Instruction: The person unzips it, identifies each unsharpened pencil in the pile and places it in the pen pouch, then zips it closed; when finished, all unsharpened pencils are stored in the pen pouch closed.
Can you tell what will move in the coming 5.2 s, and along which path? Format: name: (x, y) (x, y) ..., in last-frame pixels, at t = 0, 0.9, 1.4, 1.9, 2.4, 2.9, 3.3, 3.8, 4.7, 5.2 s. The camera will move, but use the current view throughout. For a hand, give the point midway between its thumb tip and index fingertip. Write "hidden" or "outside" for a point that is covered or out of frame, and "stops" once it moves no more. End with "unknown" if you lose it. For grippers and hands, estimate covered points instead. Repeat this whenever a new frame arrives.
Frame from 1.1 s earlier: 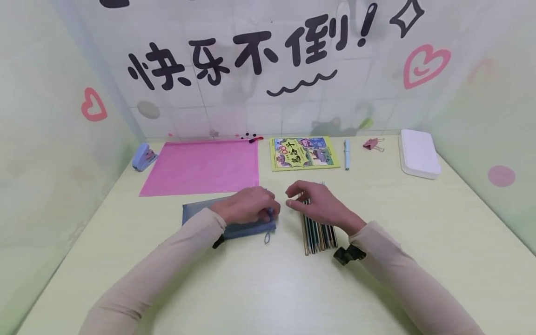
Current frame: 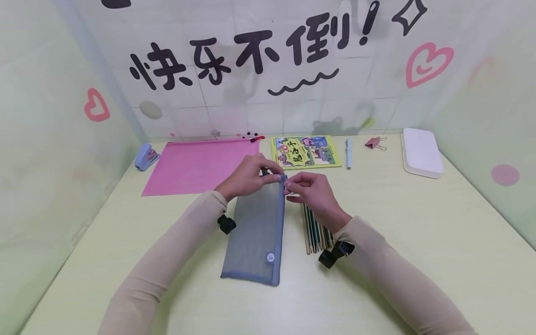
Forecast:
blue-gray mesh pen pouch: (255, 231) (255, 221) (254, 210) (249, 207) (257, 212) (258, 217) (259, 214) (265, 210) (244, 224) (244, 223)
left hand: (284, 178) (267, 167) (253, 154) (245, 148) (255, 155) (259, 159) (272, 163) (255, 187) (257, 194) (257, 192)
right hand: (286, 184) (279, 203) (278, 222) (276, 234) (274, 198) (271, 200) (271, 202) (277, 206) (292, 208) (302, 217)

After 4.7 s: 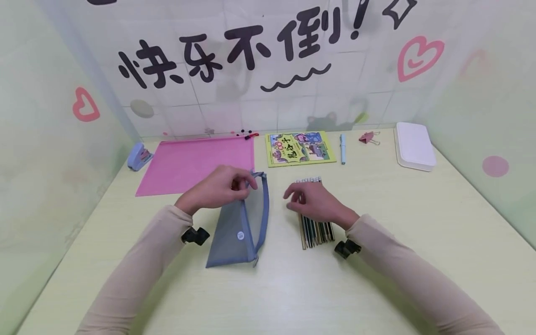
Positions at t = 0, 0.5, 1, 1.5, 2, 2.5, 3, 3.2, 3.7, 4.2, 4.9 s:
blue-gray mesh pen pouch: (239, 221) (238, 221) (238, 220) (242, 215) (248, 217) stops
tan unsharpened pencil: (301, 226) (302, 229) (295, 226) (287, 212) (270, 199) (260, 203) hidden hidden hidden hidden hidden
pale teal sharpened pencil: hidden hidden hidden hidden hidden hidden hidden hidden (305, 228) (305, 229) (292, 223)
left hand: (251, 191) (251, 190) (252, 189) (250, 182) (254, 180) stops
right hand: (287, 205) (297, 213) (290, 211) (281, 202) (268, 180) (259, 192) (259, 196) (267, 199) (303, 210) stops

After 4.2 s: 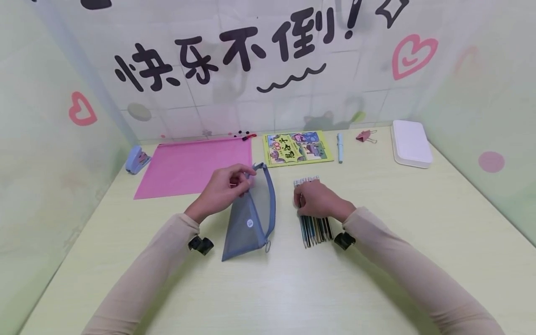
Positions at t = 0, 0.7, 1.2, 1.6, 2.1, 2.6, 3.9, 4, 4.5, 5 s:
black unsharpened pencil: hidden (303, 226) (304, 225) (305, 225) (301, 223) (298, 217) (258, 202) (258, 202) hidden hidden
pale teal sharpened pencil: (302, 227) (286, 220) stops
right hand: (301, 212) (301, 211) (297, 212) (298, 211) (294, 209) (293, 206) (256, 194) (256, 195) (256, 200) (304, 206)

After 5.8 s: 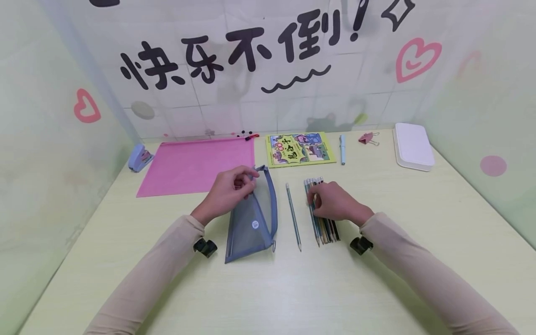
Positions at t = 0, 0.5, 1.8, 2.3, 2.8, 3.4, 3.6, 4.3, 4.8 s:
tan unsharpened pencil: (322, 228) (324, 226) (284, 191) (267, 197) hidden hidden hidden hidden hidden
black unsharpened pencil: hidden hidden hidden (321, 198) (321, 198) (321, 198) (321, 198) (327, 224) (319, 218)
bunch of teal sharpened pencils: (316, 221) (315, 214) (305, 218) stops
right hand: (315, 210) (320, 207) (283, 188) (266, 194) (264, 199) (293, 194) (304, 194) (321, 211) (314, 212)

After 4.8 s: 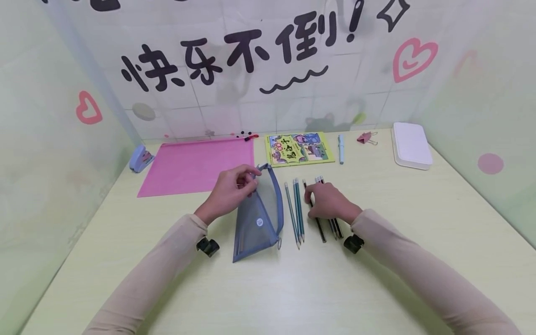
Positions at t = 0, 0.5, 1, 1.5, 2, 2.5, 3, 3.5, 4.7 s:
black unsharpened pencil: (317, 217) (302, 205) (273, 196) hidden hidden hidden hidden hidden hidden
dark green unsharpened pencil: (339, 227) (339, 227) (339, 227) (339, 227) (339, 227) (333, 208) (335, 209) (296, 191) hidden
right hand: (312, 210) (297, 201) (272, 189) (265, 195) (316, 192) (333, 209) (329, 206) (292, 188) (276, 218)

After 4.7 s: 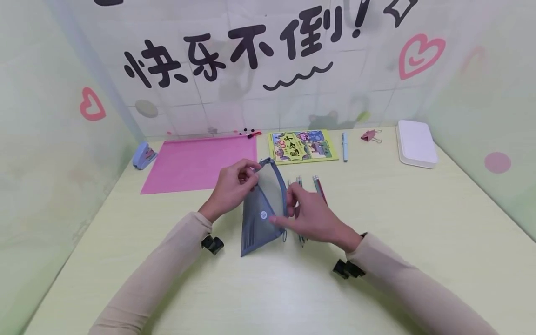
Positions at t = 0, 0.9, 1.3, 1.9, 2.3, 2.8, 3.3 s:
blue-gray mesh pen pouch: (263, 208) (259, 200) (256, 203) (254, 208) (255, 210) (254, 208) (241, 208)
left hand: (259, 173) (268, 238) (260, 240) (257, 250) (253, 254) (241, 248) (197, 236)
right hand: (279, 216) (274, 231) (267, 226) (274, 178) (282, 159) (291, 168) (291, 209)

